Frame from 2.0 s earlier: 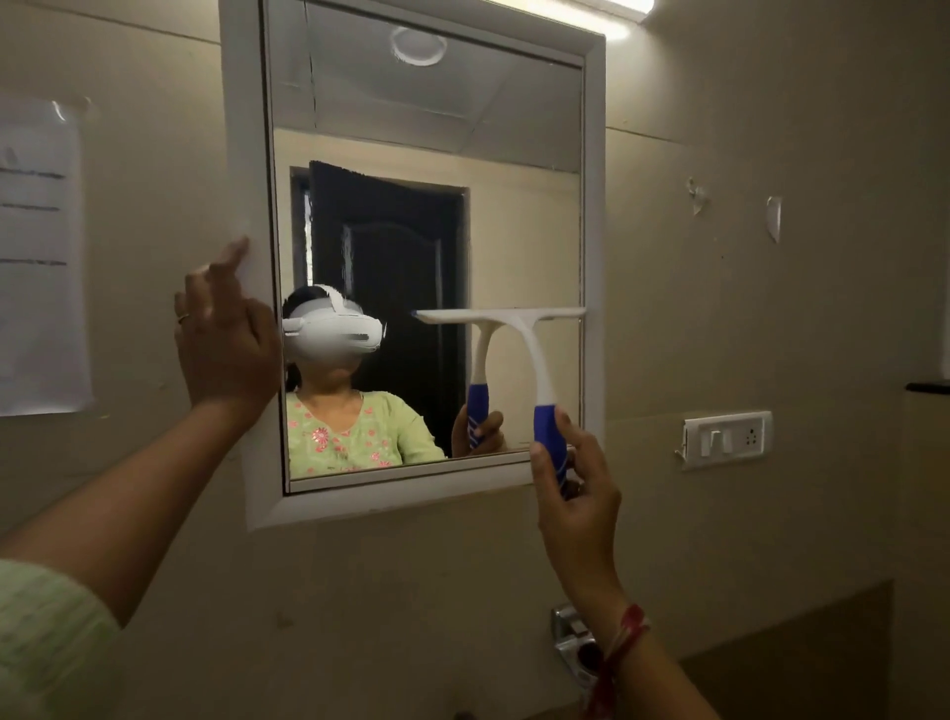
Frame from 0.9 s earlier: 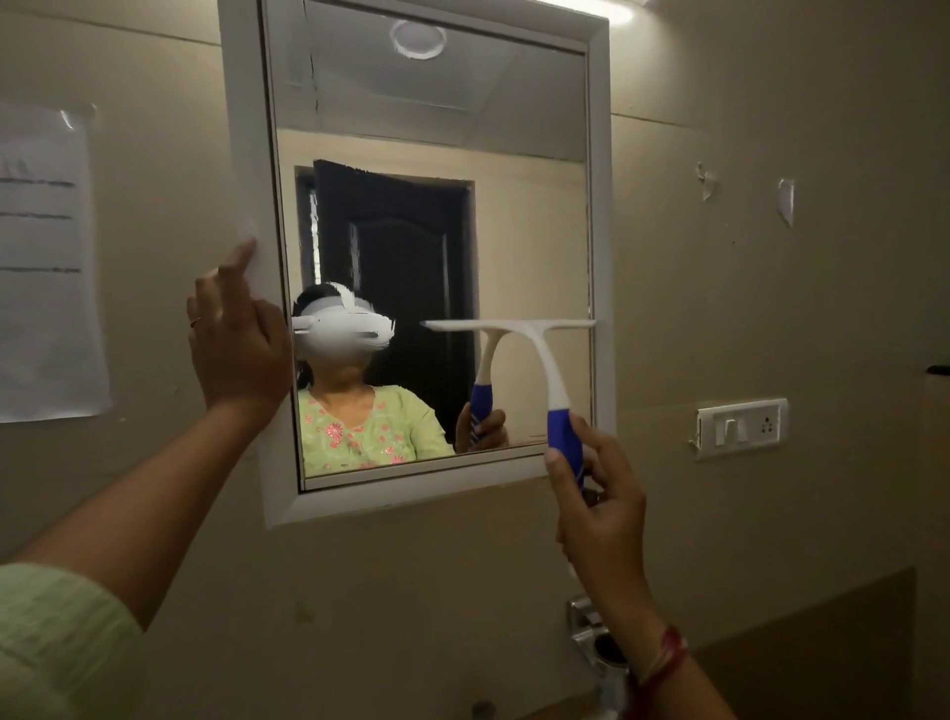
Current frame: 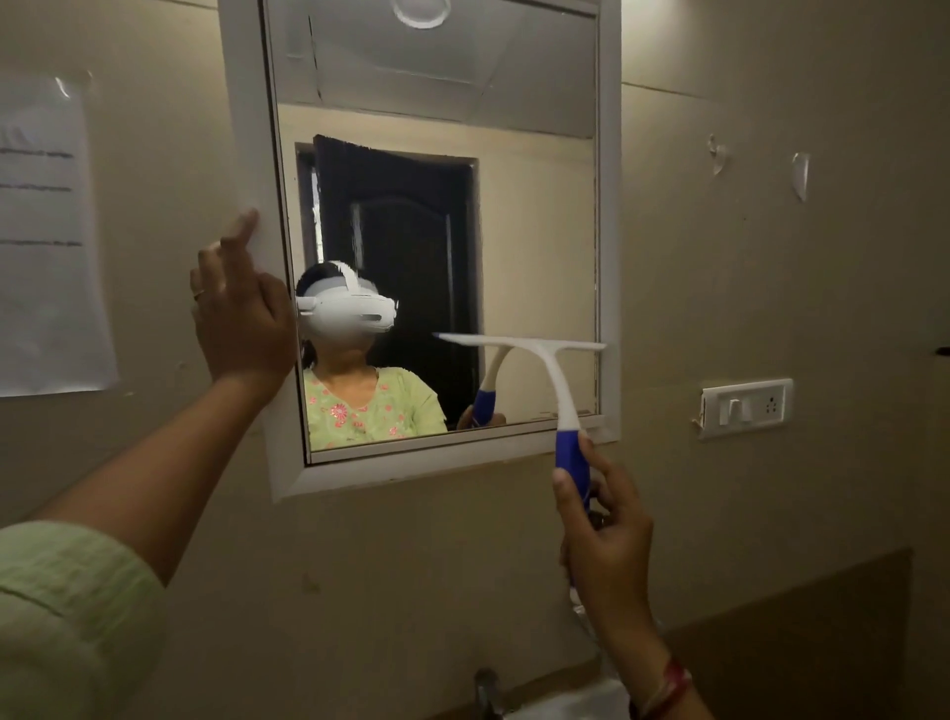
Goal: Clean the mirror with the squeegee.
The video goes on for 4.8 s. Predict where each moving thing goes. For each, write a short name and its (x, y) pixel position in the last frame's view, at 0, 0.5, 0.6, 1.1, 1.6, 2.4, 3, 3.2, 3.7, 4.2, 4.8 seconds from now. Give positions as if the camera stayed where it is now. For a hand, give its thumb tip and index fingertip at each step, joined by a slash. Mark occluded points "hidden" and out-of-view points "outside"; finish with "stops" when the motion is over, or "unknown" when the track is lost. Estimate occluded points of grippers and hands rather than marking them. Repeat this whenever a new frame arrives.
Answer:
white squeegee with blue handle: (567, 419) (568, 433) (566, 439) (573, 467) (575, 475) (572, 297) (460, 27) (433, 14) outside (391, 25) (392, 76)
right hand: (560, 481)/(570, 440) (561, 499)/(579, 451) (561, 507)/(577, 459) (566, 535)/(581, 488) (569, 545)/(585, 495) (563, 385)/(594, 313) (454, 107)/(489, 43) (427, 86)/(463, 29) (396, 61)/(431, 7) (377, 100)/(414, 45) (380, 149)/(417, 85)

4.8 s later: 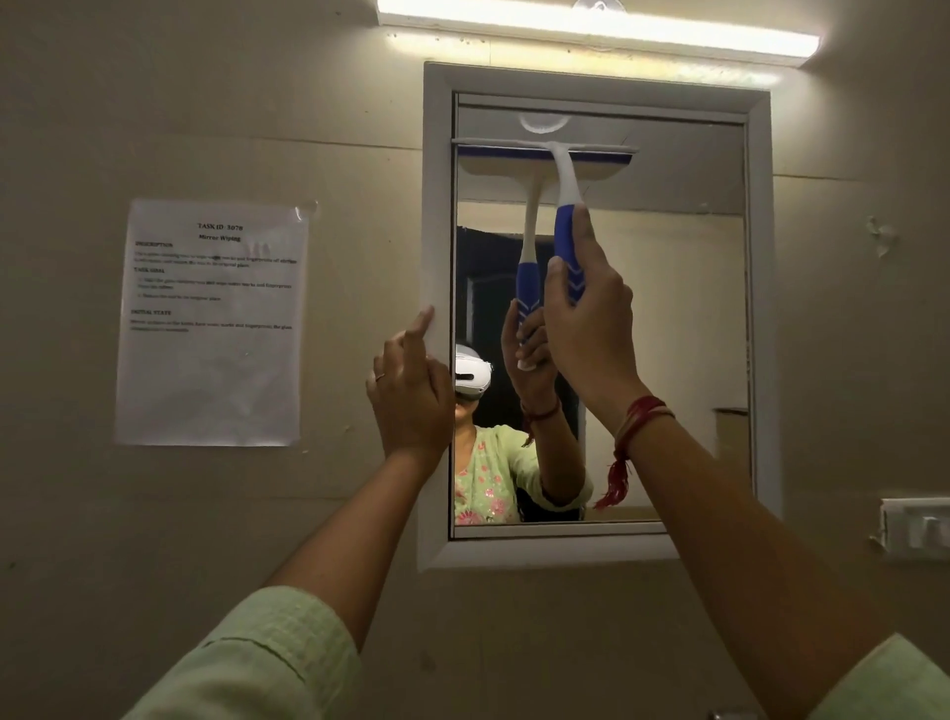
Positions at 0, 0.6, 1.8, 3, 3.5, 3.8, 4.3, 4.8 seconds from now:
white squeegee with blue handle: (568, 199) (575, 271) (577, 422) (585, 601) (589, 645) (616, 519) (666, 257) (665, 174)
right hand: (552, 258)/(588, 204) (558, 335)/(595, 277) (557, 502)/(592, 435) (562, 707)/(605, 626) outside/(607, 662) (607, 616)/(639, 536) (656, 330)/(690, 269) (649, 237)/(685, 188)

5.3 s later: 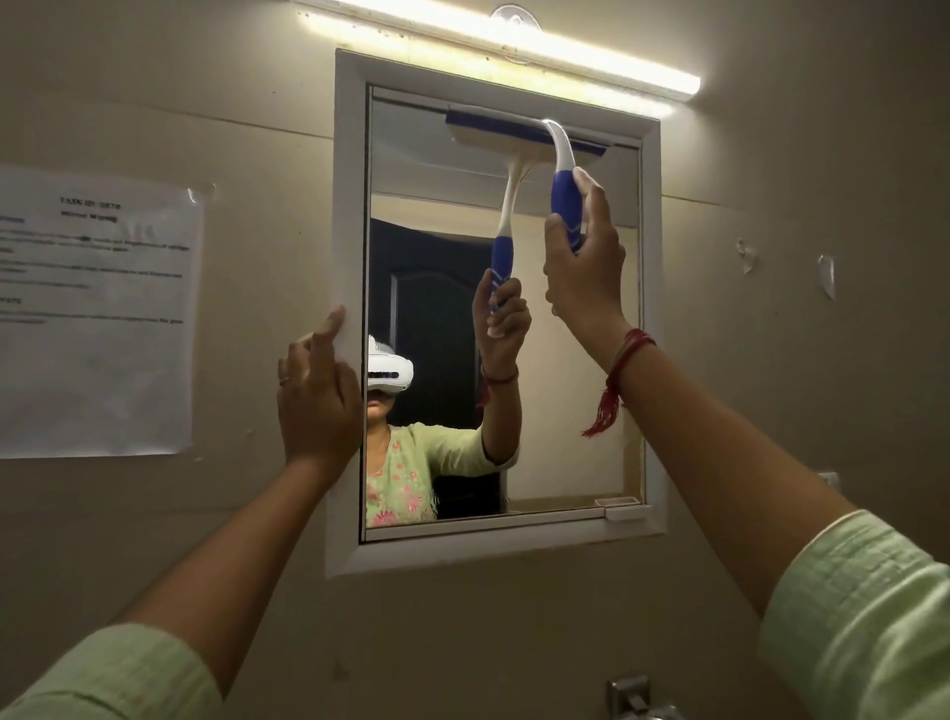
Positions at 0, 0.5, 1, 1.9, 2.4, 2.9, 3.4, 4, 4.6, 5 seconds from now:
white squeegee with blue handle: (566, 165) (569, 164) (570, 196) (571, 304) (576, 365) (577, 448) (581, 515) (580, 578) (590, 610) (594, 613)
right hand: (552, 212)/(583, 175) (557, 210)/(586, 171) (557, 246)/(589, 202) (558, 362)/(595, 314) (560, 427)/(598, 376) (561, 516)/(598, 463) (570, 594)/(603, 533) (568, 668)/(598, 597) (579, 704)/(610, 629) (590, 715)/(614, 628)

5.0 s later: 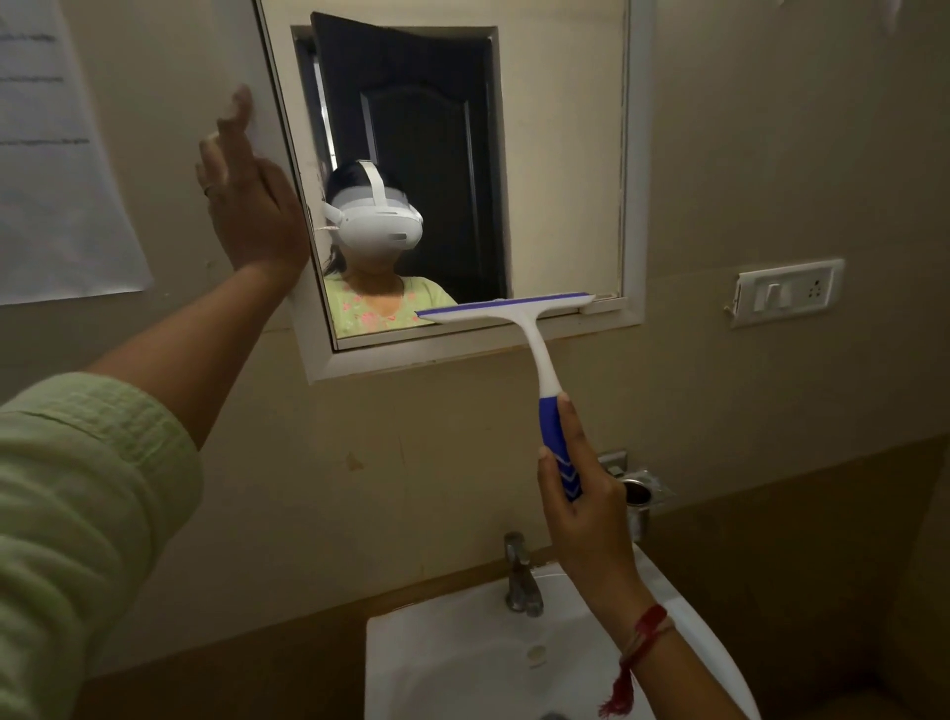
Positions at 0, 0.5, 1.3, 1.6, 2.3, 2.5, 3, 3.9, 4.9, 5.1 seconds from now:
white squeegee with blue handle: (548, 384) (575, 324) outside outside outside outside outside (581, 4) (583, 197) (582, 223)
right hand: (541, 460)/(566, 395) (564, 404)/(592, 341) (563, 14)/outside outside outside outside outside (570, 89)/(615, 11) (574, 265)/(609, 208) (572, 287)/(608, 234)

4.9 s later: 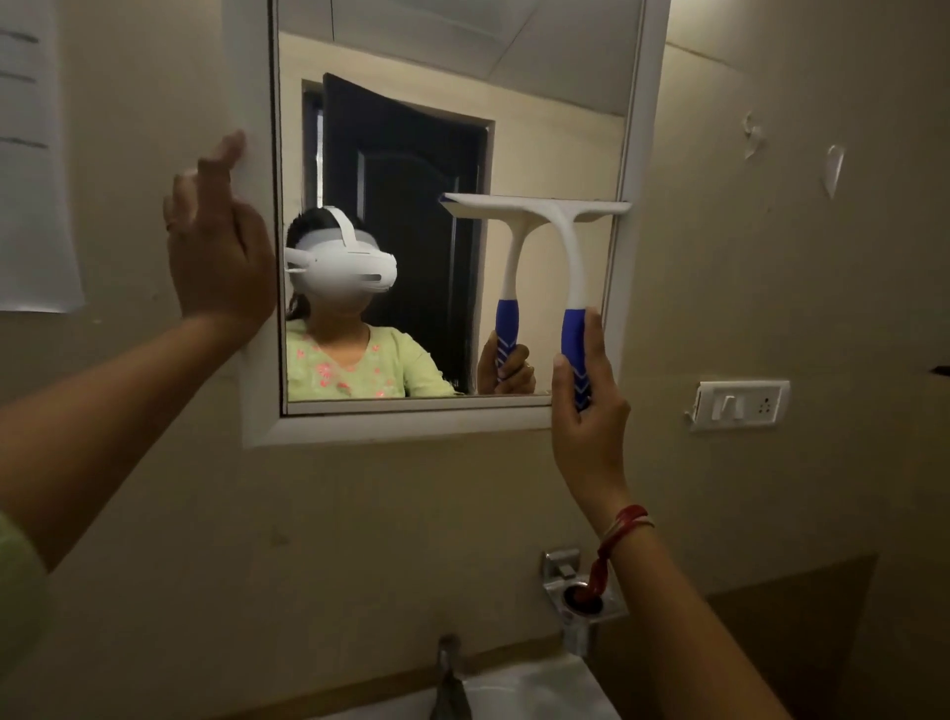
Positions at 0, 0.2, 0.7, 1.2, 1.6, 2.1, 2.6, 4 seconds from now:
white squeegee with blue handle: (576, 297) (571, 321) (565, 391) (561, 460) (554, 491) (556, 497) (566, 483) (518, 424)
left hand: (224, 198)/(230, 135) (223, 201)/(221, 133) (224, 201)/(226, 134) (225, 202)/(226, 136) (222, 203)/(221, 133) (225, 204)/(223, 131) (225, 204)/(226, 128) (225, 218)/(213, 153)
right hand: (559, 362)/(600, 312) (555, 384)/(596, 336) (546, 461)/(588, 412) (543, 536)/(579, 478) (537, 568)/(571, 507) (531, 575)/(570, 514) (545, 564)/(575, 504) (508, 524)/(536, 441)

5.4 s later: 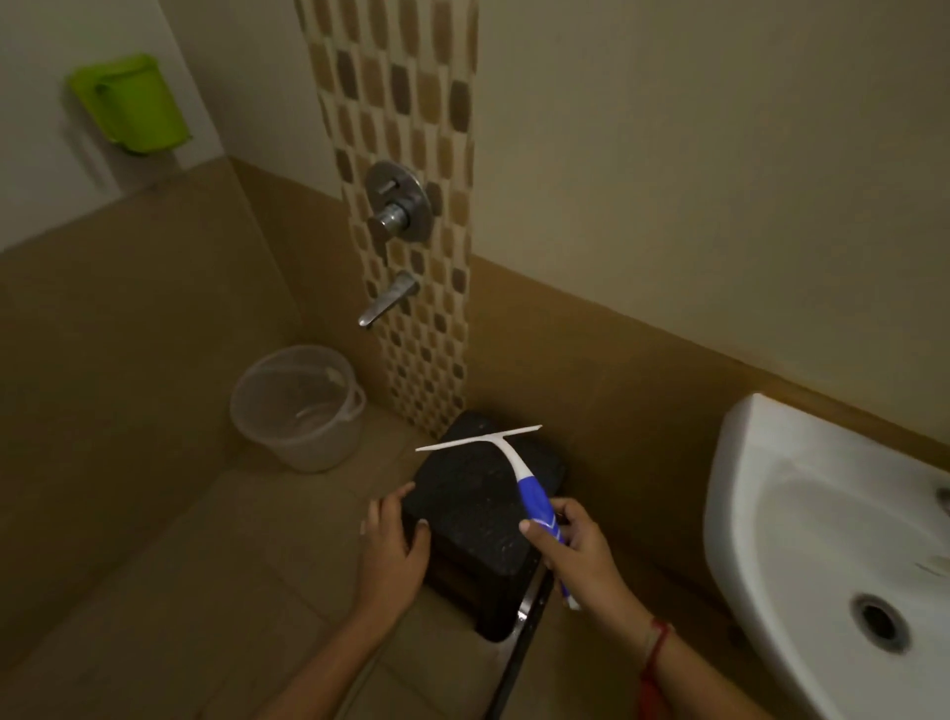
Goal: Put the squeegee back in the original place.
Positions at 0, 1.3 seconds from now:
white squeegee with blue handle: (521, 471) (486, 468)
right hand: (521, 525)/(533, 506) (486, 494)/(500, 489)

